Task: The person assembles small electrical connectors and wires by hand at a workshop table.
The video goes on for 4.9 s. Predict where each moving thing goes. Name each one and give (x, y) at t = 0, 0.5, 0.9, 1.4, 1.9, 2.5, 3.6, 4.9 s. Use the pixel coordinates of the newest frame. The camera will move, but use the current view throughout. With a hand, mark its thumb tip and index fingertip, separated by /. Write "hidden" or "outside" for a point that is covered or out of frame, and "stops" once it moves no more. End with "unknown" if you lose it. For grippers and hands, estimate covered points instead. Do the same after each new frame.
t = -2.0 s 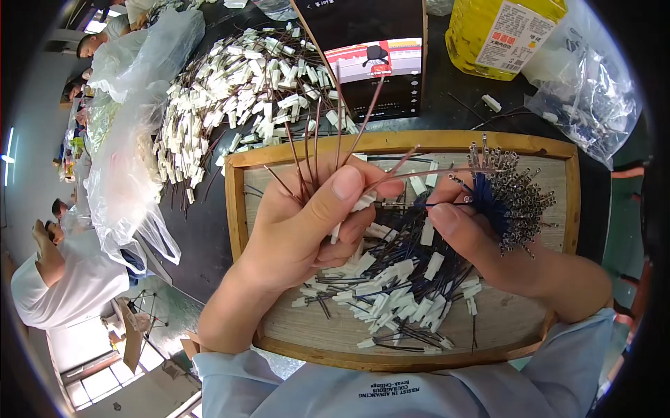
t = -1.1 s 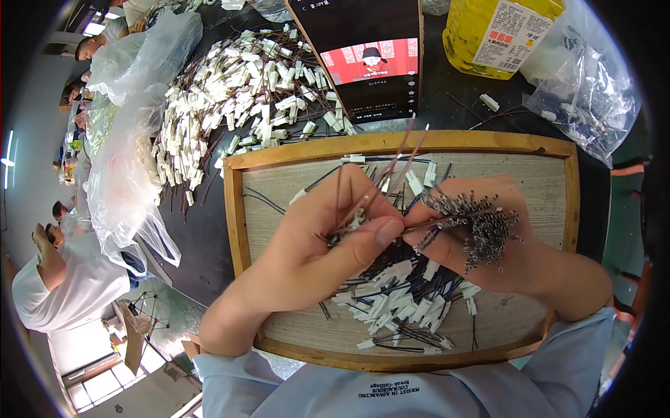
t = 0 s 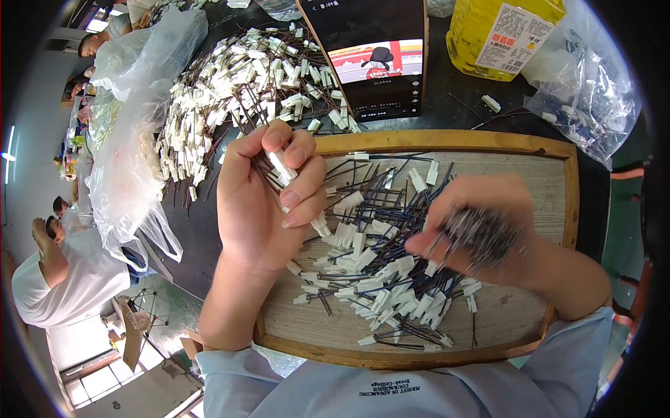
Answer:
bundle of blue wires with metal terminals: (482, 234) (453, 280) (456, 273) (440, 274) (437, 278) (470, 262) (499, 177) (512, 181)
bunch of white connectors with brown wires: (278, 169) (386, 205) (385, 198) (388, 214) (393, 212) (335, 187) (287, 160) (291, 163)
left hand: (261, 131)/(269, 148) (331, 131)/(375, 158) (297, 130)/(369, 161) (333, 137)/(384, 172) (340, 139)/(388, 177) (277, 112)/(329, 125) (307, 124)/(331, 116) (272, 105)/(318, 100)
right hand: (422, 238)/(437, 220) (421, 277)/(427, 254) (420, 275)/(434, 247) (422, 272)/(419, 246) (421, 273)/(422, 253) (419, 275)/(426, 243) (437, 200)/(441, 181) (444, 194)/(443, 186)

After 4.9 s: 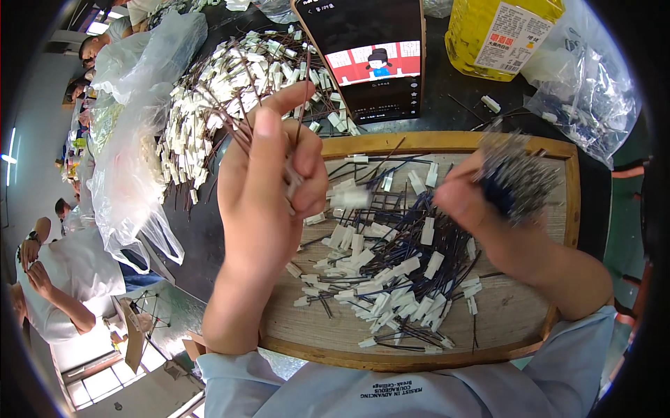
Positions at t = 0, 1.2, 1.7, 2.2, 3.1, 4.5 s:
bundle of blue wires with metal terminals: (513, 183) (502, 199) (511, 218) (493, 222) (482, 167) (497, 221)
bunch of white connectors with brown wires: (287, 167) (330, 185) (341, 197) (359, 214) (306, 160) (367, 209)
left hand: (267, 109)/(314, 102) (321, 131)/(372, 145) (372, 167)/(377, 162) (392, 213)/(391, 191) (276, 109)/(304, 102) (404, 222)/(397, 207)
right hand: (443, 196)/(443, 189) (430, 212)/(432, 201) (439, 226)/(438, 207) (431, 237)/(432, 218) (443, 185)/(428, 178) (424, 249)/(427, 215)

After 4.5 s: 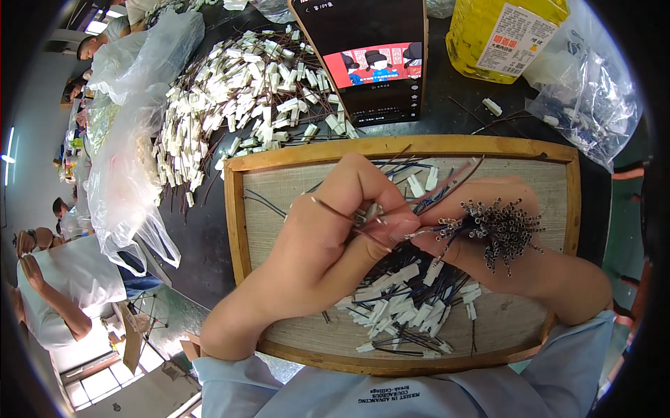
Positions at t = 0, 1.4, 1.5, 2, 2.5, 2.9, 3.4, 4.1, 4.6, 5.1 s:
bundle of blue wires with metal terminals: (498, 228) (516, 200) (518, 200) (516, 199) (496, 199) (518, 179) (491, 194) (529, 210) (504, 214) (512, 187)
bunch of white connectors with brown wires: (366, 215) (330, 180) (331, 184) (341, 206) (350, 218) (326, 204) (276, 167) (339, 200) (376, 222) (325, 188)
left hand: (404, 229)/(397, 213) (335, 147)/(366, 157) (346, 153)/(373, 169) (394, 219)/(395, 191) (401, 214)/(392, 193) (358, 173)/(360, 172) (249, 124)/(285, 128) (370, 187)/(379, 174) (410, 239)/(409, 205) (360, 175)/(360, 161)
right hand: (424, 255)/(428, 221) (446, 227)/(449, 224) (441, 228)/(443, 222) (441, 219)/(434, 209) (436, 216)/(429, 207) (444, 194)/(447, 184) (427, 228)/(427, 207) (439, 225)/(436, 211) (431, 244)/(432, 226) (442, 203)/(447, 202)

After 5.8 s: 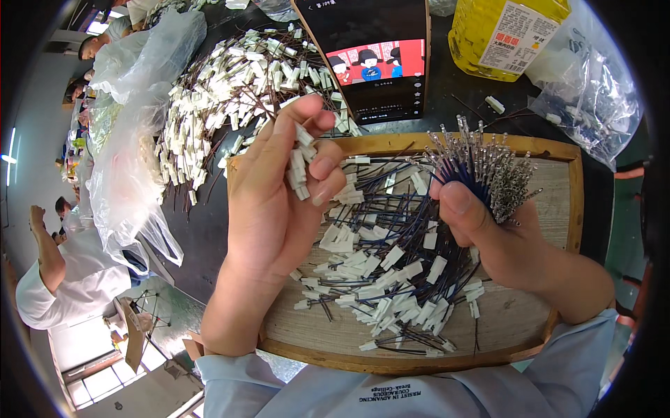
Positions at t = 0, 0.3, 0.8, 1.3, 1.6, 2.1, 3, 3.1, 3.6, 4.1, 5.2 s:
bundle of blue wires with metal terminals: (488, 178) (516, 190) (531, 194) (528, 191) (525, 197) (517, 165) (491, 184) (492, 188) (518, 189) (505, 200) (501, 189)
bunch of white connectors with brown wires: (299, 162) (336, 163) (355, 186) (352, 194) (399, 221) (361, 168) (335, 165) (331, 165) (356, 186) (390, 211) hidden
left hand: (281, 120)/(313, 100) (345, 154)/(371, 127) (382, 192)/(401, 163) (391, 209)/(401, 172) (405, 223)/(430, 191) (363, 174)/(375, 151) (296, 121)/(345, 112) (297, 120)/(348, 120) (367, 180)/(385, 180) (407, 220)/(422, 189) (367, 176)/(365, 127)
right hand: (449, 187)/(438, 195) (443, 218)/(439, 211) (447, 211)/(449, 201) (453, 207)/(455, 203) (451, 213)/(444, 198) (458, 172)/(460, 173) (452, 190)/(436, 192) (442, 201)/(437, 196) (444, 212)/(443, 197) (433, 230)/(425, 208) (453, 198)/(438, 197)

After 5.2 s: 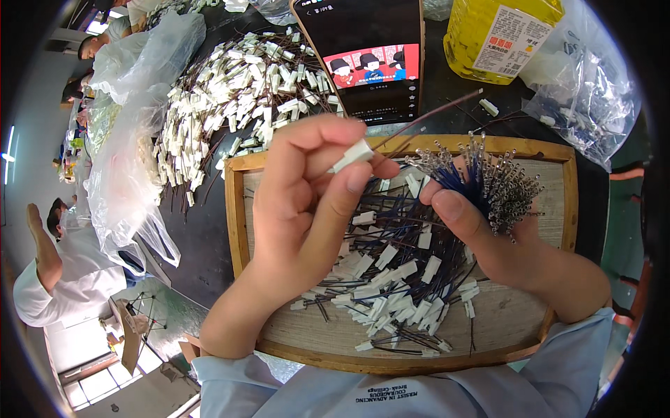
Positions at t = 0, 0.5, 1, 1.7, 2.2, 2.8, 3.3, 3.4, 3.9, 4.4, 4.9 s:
bundle of blue wires with metal terminals: (492, 188) (497, 205) (493, 209) (493, 211) (491, 203) (504, 192) (488, 196) (500, 188) (538, 138) (498, 185) (515, 180)
white connector with brown wire: (354, 156) (382, 187) (396, 194) (398, 203) (401, 206) (352, 231) hidden hidden hidden hidden hidden
white connector with brown wire: hidden hidden hidden hidden hidden hidden (332, 219) (330, 216) (373, 156) (368, 147) (390, 174)
left hand: (361, 176)/(360, 129) (380, 203)/(387, 160) (388, 208)/(400, 171) (391, 217)/(397, 178) (394, 218)/(390, 192) (286, 144)/(296, 112) (382, 205)/(382, 155) (383, 204)/(380, 158) (375, 183)/(377, 141) (357, 164)/(365, 128) (370, 183)/(392, 157)
right hand: (445, 197)/(430, 196) (438, 211)/(435, 214) (431, 221)/(422, 214) (427, 217)/(422, 205) (432, 215)/(428, 218) (429, 226)/(438, 202) (432, 211)/(432, 219) (441, 201)/(435, 206) (492, 131)/(476, 155) (455, 182)/(449, 172) (446, 191)/(446, 184)

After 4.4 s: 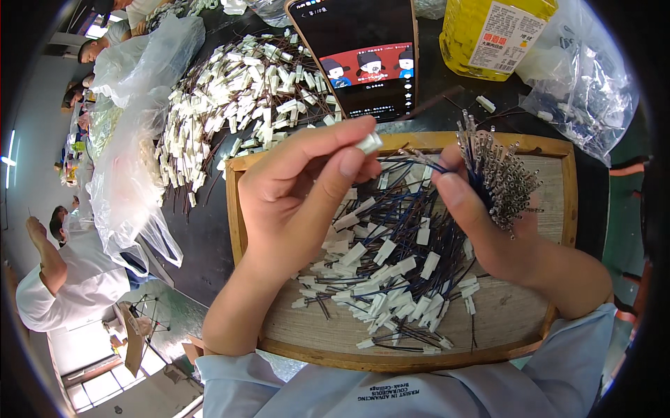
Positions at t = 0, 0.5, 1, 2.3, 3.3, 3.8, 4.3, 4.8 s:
bundle of blue wires with metal terminals: (496, 180) (513, 174) (519, 175) hidden hidden hidden hidden (563, 165)
white connector with brown wire: (367, 144) (388, 170) (388, 170) hidden hidden hidden hidden hidden
handful of white connectors with brown wires: hidden hidden hidden hidden hidden hidden (195, 82) (169, 99)
left hand: (356, 161)/(364, 126) (369, 179)/(390, 153) (372, 177)/(390, 152) (354, 175)/(378, 167) (236, 92)/(233, 79) (209, 90)/(211, 78) (201, 80)/(190, 87) (182, 93)/(191, 94)
right hand: (454, 177)/(448, 168) (445, 187)/(445, 180) (451, 188)/(450, 175) unknown

